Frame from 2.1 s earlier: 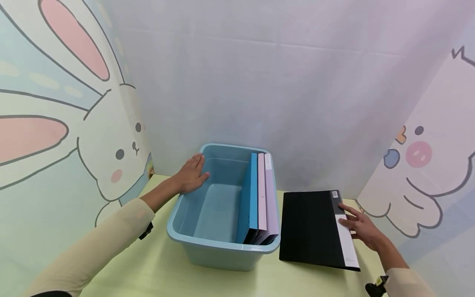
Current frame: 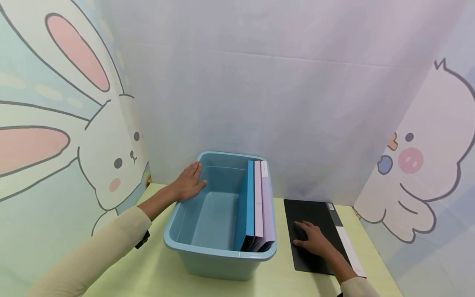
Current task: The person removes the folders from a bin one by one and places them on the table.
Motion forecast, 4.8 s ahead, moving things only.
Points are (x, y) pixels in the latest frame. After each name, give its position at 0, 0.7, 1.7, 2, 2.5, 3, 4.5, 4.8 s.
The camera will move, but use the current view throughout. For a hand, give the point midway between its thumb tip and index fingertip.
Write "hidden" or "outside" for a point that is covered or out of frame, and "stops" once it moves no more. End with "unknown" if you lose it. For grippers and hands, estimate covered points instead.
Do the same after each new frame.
black folder with white spine label: (321, 234) (328, 230) (344, 232) stops
right hand: (295, 233) (302, 240) (320, 241) (321, 241) (321, 242) (321, 238) (291, 192) (286, 184)

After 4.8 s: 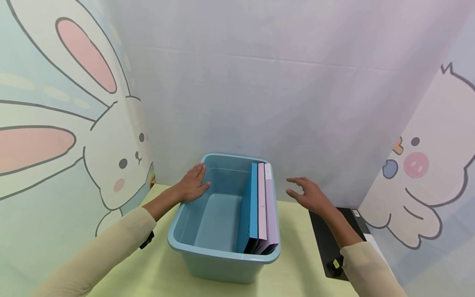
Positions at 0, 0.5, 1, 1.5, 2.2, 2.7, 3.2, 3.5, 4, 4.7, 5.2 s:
blue folder: (250, 208) (250, 208) (250, 208) (249, 208) (243, 209) (246, 208) (242, 206) (241, 204) (246, 202) (252, 200) (263, 197)
right hand: (289, 187) (277, 180) (260, 183) (250, 185) (238, 189) (239, 189) (243, 180) (249, 173) (262, 169) (279, 171) (293, 173)

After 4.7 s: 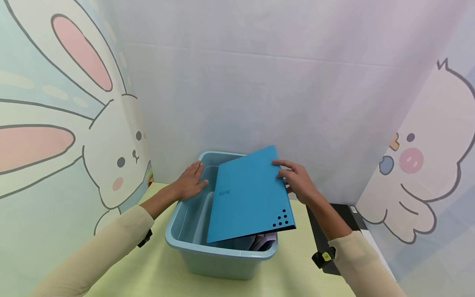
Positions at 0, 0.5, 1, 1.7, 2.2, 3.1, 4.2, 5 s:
blue folder: (250, 197) (260, 194) (278, 194) (309, 198) (324, 205) (314, 231) (317, 235) (316, 234)
right hand: (277, 168) (291, 170) (308, 172) (342, 181) (358, 192) (345, 217) (341, 234) (291, 237)

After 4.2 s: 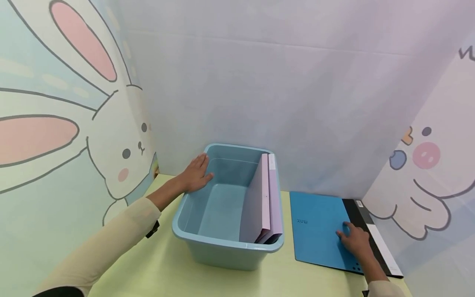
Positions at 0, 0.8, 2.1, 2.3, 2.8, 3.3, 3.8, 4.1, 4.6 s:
blue folder: (325, 231) (331, 231) (341, 232) (335, 230) stops
right hand: (348, 230) (297, 232) (309, 233) (311, 230) (317, 217) (312, 200) (300, 188) (292, 180) (280, 174)

